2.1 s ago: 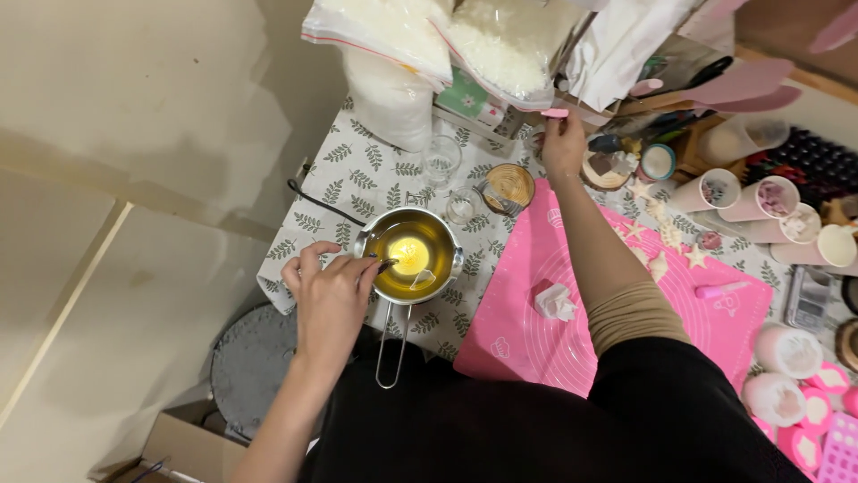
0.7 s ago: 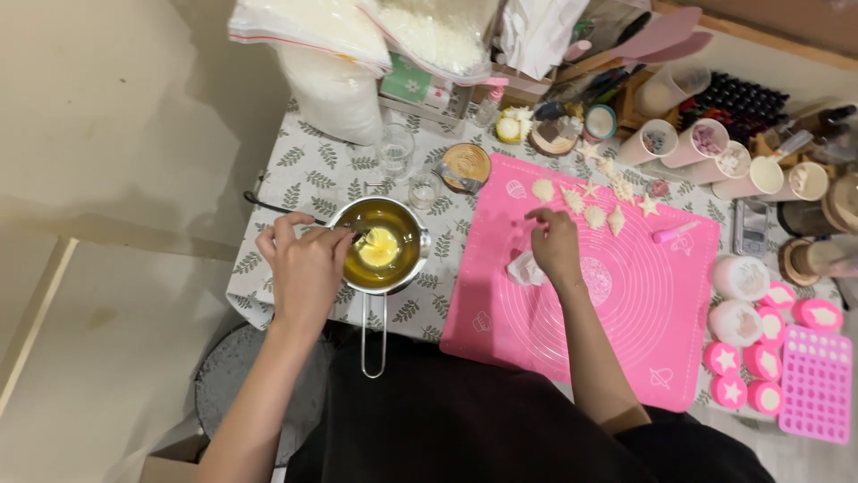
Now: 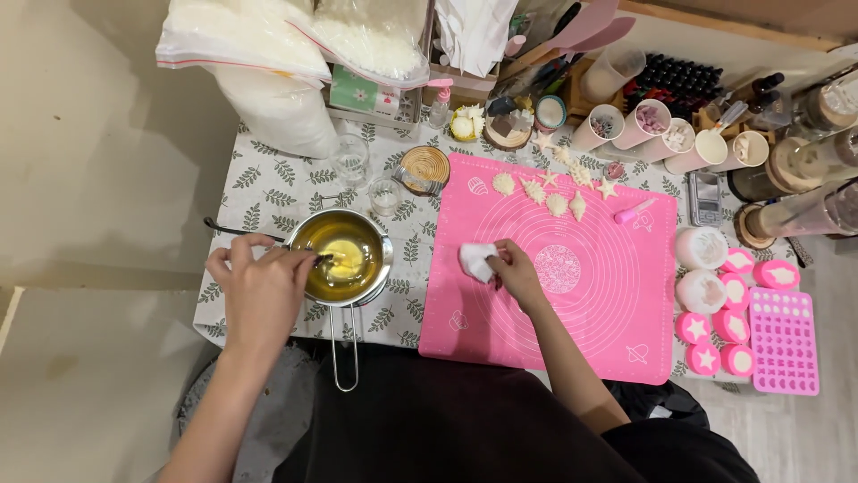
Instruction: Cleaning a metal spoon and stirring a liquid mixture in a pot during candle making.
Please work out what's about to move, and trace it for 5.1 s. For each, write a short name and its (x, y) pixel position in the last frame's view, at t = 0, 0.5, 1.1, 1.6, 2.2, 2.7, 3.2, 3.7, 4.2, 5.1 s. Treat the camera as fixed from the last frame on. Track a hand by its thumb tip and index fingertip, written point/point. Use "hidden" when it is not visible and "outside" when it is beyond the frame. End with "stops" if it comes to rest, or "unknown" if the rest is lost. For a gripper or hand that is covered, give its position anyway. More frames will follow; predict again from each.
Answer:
metal spoon: (318, 259) (325, 275) (341, 250) (315, 267) (330, 271) (322, 273) (326, 273) (357, 256) (329, 273) (327, 256)
crumpled white tissue: (477, 260) (480, 243) (483, 261) (495, 278) (498, 274) (479, 250) (430, 262) (488, 289) (512, 286) (498, 289)
left hand: (311, 262)/(303, 256) (319, 276)/(311, 270) (334, 251)/(328, 244) (306, 266)/(300, 260) (320, 273)/(314, 266) (308, 280)/(302, 270) (311, 277)/(300, 271) (349, 258)/(344, 254) (320, 275)/(314, 271) (320, 257)/(316, 252)
right hand: (489, 263)/(490, 252) (487, 242)/(478, 230) (491, 256)/(483, 248) (504, 270)/(496, 265) (497, 278)/(494, 256) (483, 243)/(504, 222) (426, 271)/(437, 238) (489, 287)/(483, 286) (519, 276)/(517, 279) (505, 278)/(508, 286)

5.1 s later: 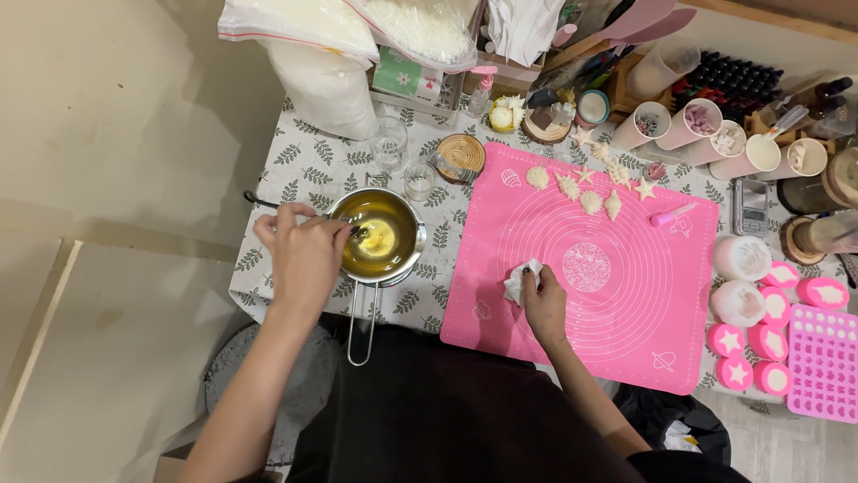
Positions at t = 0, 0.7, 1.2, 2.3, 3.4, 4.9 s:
metal spoon: (354, 231) (357, 236) (372, 254) (360, 232) (360, 248) (356, 259)
left hand: (347, 231)/(344, 226) (351, 234)/(345, 230) (368, 254)/(361, 250) (355, 232)/(350, 225) (329, 255)/(333, 252) (333, 273)/(321, 275)

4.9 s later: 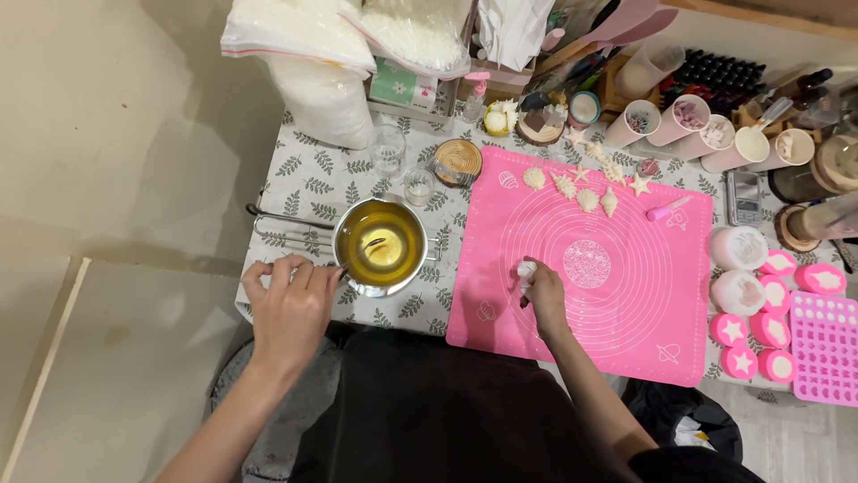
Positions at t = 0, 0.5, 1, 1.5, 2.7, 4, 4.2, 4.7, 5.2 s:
metal spoon: (357, 259) (342, 253) (343, 258) (356, 260) (349, 262) (346, 259) (340, 250) (374, 251) (390, 262)
crumpled white tissue: (526, 274) (519, 265) (513, 259) (506, 256) (499, 258) (474, 238) (467, 234) (397, 239) (414, 248)
left hand: (335, 273)/(323, 275) (310, 278)/(310, 285) (317, 279)/(311, 283) (336, 278)/(327, 282) (324, 279)/(314, 285) (319, 282)/(312, 281) (309, 283)/(311, 278) (341, 290)/(351, 288) (354, 293)/(355, 293)
right hand: (538, 272)/(520, 262) (520, 273)/(516, 262) (519, 268)/(517, 251) (518, 259)/(516, 246) (510, 249)/(512, 230) (497, 233)/(481, 214) (479, 238)/(471, 212) (421, 230)/(406, 212) (449, 207)/(412, 214)

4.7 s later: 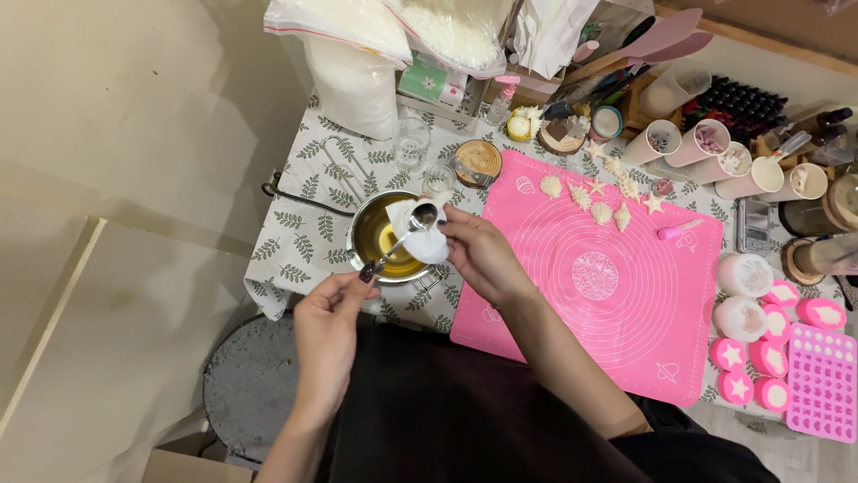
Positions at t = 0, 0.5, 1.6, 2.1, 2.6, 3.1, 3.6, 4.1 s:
metal spoon: (399, 241) (415, 253) (427, 243) (439, 245) (455, 271) (451, 270) (439, 240) (465, 249)
crumpled white tissue: (420, 233) (438, 243) (495, 212) (459, 230) (462, 235) (476, 246) (530, 207) (480, 222)
left hand: (364, 275)/(373, 275) (377, 280)/(376, 281) (388, 279)/(399, 273) (415, 289)/(417, 277) (440, 292)/(445, 282) (423, 294)/(428, 285) (401, 277)/(405, 274) (444, 283)/(447, 282)
right hand: (444, 226)/(430, 208) (477, 206)/(439, 210) (516, 210)/(512, 198) (505, 227)/(478, 213) (476, 236)/(468, 220) (483, 242)/(476, 246) (538, 211)/(532, 209) (506, 237)/(494, 221)

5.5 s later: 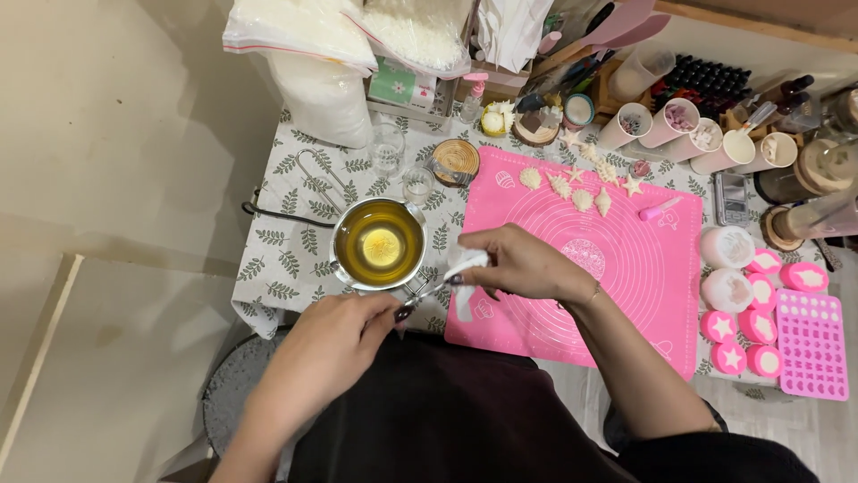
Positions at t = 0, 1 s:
crumpled white tissue: (465, 271) (482, 262)
left hand: (386, 321)/(396, 310) (404, 315)/(412, 310)

